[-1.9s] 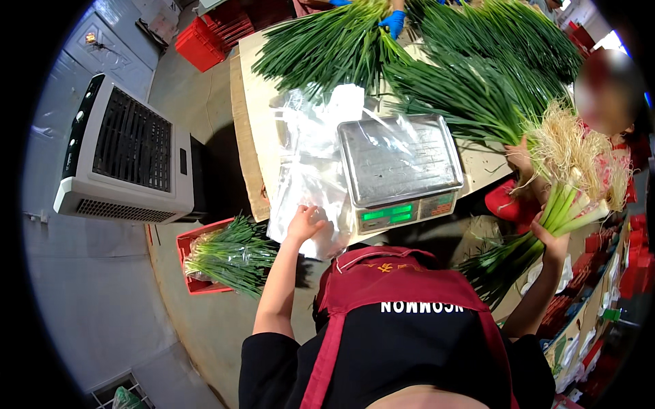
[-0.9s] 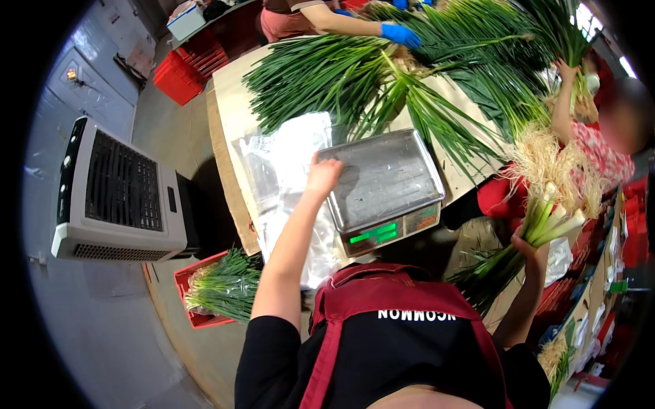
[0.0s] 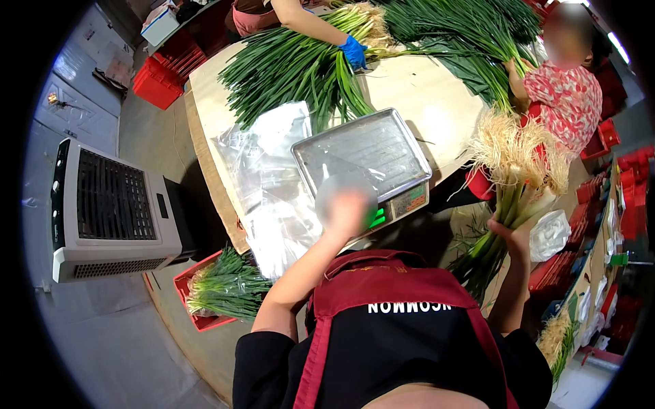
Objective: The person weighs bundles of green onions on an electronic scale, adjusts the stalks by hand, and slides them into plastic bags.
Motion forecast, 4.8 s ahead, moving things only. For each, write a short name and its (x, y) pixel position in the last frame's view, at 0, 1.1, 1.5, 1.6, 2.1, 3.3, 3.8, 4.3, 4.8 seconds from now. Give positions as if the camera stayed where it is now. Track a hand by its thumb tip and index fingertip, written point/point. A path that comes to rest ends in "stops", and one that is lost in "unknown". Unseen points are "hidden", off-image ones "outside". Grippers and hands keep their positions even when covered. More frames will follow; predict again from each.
bunch of green onions: (509, 217) (437, 202) (401, 218) (398, 215) (393, 211) (397, 187) (384, 196) (408, 202) (410, 195)
clear plastic bag: (348, 174) (339, 176) (339, 172) (337, 173) (337, 168) (323, 151) (318, 146) (322, 160) (328, 158)
left hand: (364, 207)/(362, 202) (334, 205)/(333, 198) (338, 202)/(338, 194) (331, 208)/(328, 202) (344, 197)/(337, 170) (346, 183)/(345, 157) (338, 178)/(320, 144) (347, 205)/(349, 166) (342, 190)/(349, 162)
right hand: (492, 223)/(498, 213) (429, 211)/(436, 192) (398, 234)/(395, 206) (398, 235)/(394, 206) (393, 227)/(387, 199) (394, 196)/(390, 183) (384, 210)/(381, 192) (398, 211)/(394, 196) (401, 204)/(397, 189)

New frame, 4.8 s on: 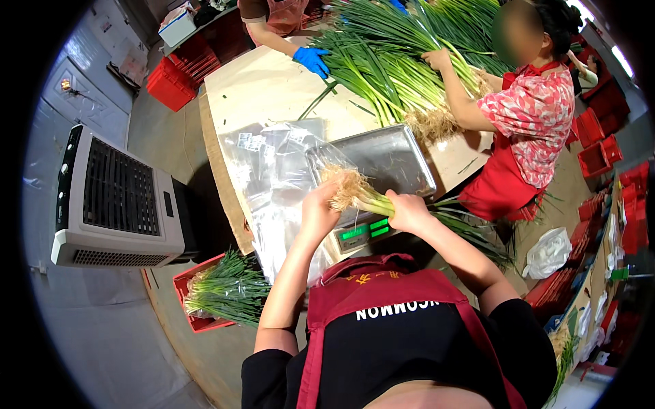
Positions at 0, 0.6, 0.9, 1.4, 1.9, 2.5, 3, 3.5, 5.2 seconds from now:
bunch of green onions: (404, 208) (408, 205) (414, 202) (397, 197) (388, 188) (384, 188) (390, 186) (336, 187) (280, 257)
clear plastic bag: (330, 171) (331, 168) (342, 168) (319, 145) (314, 138) (318, 144) (329, 153) (268, 158) (202, 272)
left hand: (341, 200)/(348, 174) (356, 204)/(360, 181) (359, 204)/(365, 181) (384, 218)/(399, 203) (339, 186)/(330, 176) (356, 185)/(345, 174) (366, 206)/(367, 201) (402, 222)/(394, 194) (222, 274)/(224, 286)
right hand: (395, 216)/(393, 201) (400, 213)/(398, 200) (409, 211)/(408, 198) (404, 227)/(397, 201) (386, 216)/(379, 190) (387, 215)/(377, 183) (394, 213)/(385, 180) (355, 211)/(360, 132) (227, 270)/(229, 269)

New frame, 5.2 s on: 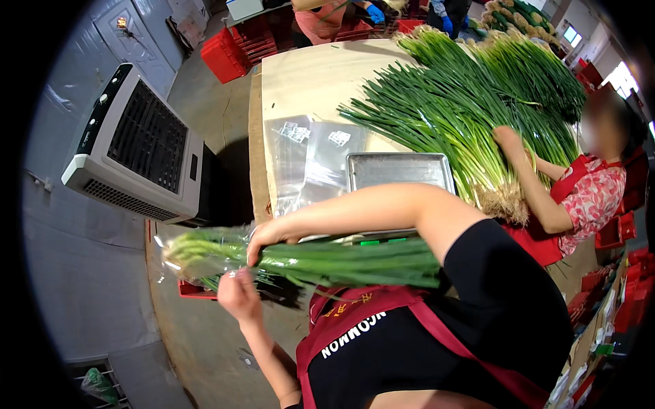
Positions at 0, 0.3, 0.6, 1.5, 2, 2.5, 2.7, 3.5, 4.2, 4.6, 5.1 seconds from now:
bunch of green onions: (302, 261) (271, 291) (242, 314) (174, 330) (224, 282) stops
clear plastic bag: (215, 254) (247, 304) (287, 310) (202, 323) (212, 276) stops
bunch of green onions: hidden hidden hidden hidden hidden hidden hidden (462, 176) (470, 164) (464, 171) (462, 185)
left hand: (244, 268)/(243, 280) (223, 308)/(226, 306) (234, 331)/(231, 327) (137, 314)/(142, 309) (200, 305)/(199, 304) (278, 315)/(275, 312) (270, 308)/(268, 304) (292, 280)/(282, 272) (351, 228)/(348, 223) (458, 177)/(458, 180) (470, 191)/(470, 194)
right hand: (250, 265)/(252, 265) (236, 292)/(240, 294) (242, 303)/(252, 305) (278, 286)/(280, 285) (333, 257)/(331, 257) (327, 255)/(326, 255) (330, 257)/(329, 256) (486, 179)/(489, 174) (493, 171)/(494, 169) (482, 202)/(475, 204) (479, 204)/(472, 211)

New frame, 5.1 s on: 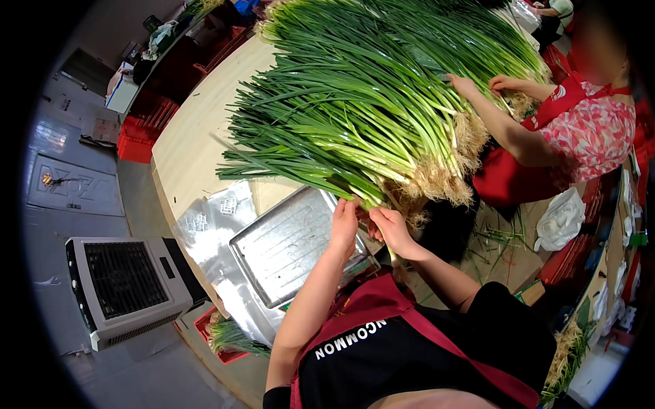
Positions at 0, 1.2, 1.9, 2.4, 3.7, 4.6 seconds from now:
bunch of green onions: (348, 192) (304, 204) (306, 197) (322, 198) (347, 200) (349, 201)
left hand: (355, 200)/(359, 201) (288, 193)/(307, 198) (300, 198)/(319, 205) (328, 193)/(337, 184) (354, 208)/(361, 206) (349, 206)/(361, 207)
right hand: (371, 212)/(368, 223) (373, 225)/(372, 229) (411, 133)/(416, 117) (380, 167)/(382, 153) (350, 178)/(351, 185) (377, 170)/(373, 165)

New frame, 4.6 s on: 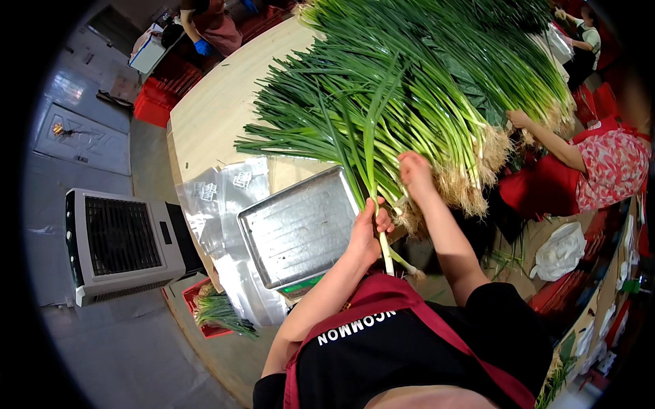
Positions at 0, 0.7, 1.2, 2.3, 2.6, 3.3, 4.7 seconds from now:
bunch of green onions: (368, 192) (374, 189) (308, 198) (290, 212) (297, 210) (302, 208) (312, 213)
left hand: (369, 197)/(380, 201) (378, 198)/(388, 204) (307, 194)/(317, 187) (300, 209)/(303, 210) (311, 206)/(313, 210) (305, 205)/(313, 201) (311, 212)/(320, 209)
right hand: (400, 167)/(397, 162) (383, 186)/(384, 195) (370, 169)/(370, 144) (378, 170)/(384, 159) (375, 167)/(383, 153) (390, 205)/(396, 192) (458, 119)/(464, 100)

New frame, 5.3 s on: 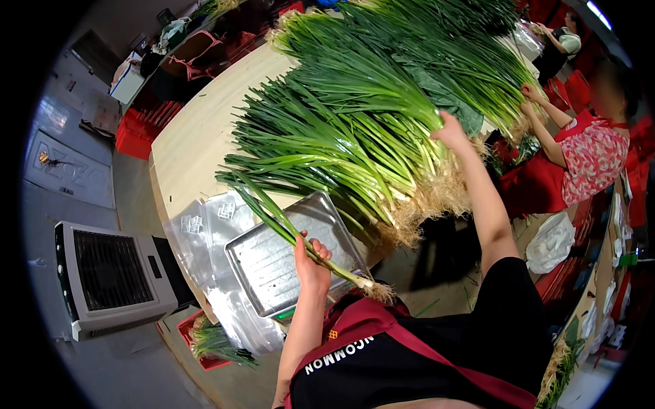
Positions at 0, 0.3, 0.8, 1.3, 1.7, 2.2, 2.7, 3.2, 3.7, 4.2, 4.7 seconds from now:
bunch of green onions: (297, 238) (297, 237) (293, 241) (300, 229) (322, 211) (285, 247) (270, 278) (265, 274) (261, 278) (264, 282) (270, 282)
right hand: (433, 135)/(438, 111) (449, 121)/(453, 87) (406, 164)/(412, 130) (391, 200)/(395, 163) (370, 268)/(370, 231) (362, 289)/(347, 251) (330, 257)/(307, 253) (333, 257)/(312, 252) (335, 265)/(322, 255) (361, 260)/(354, 241) (382, 216)/(376, 206)

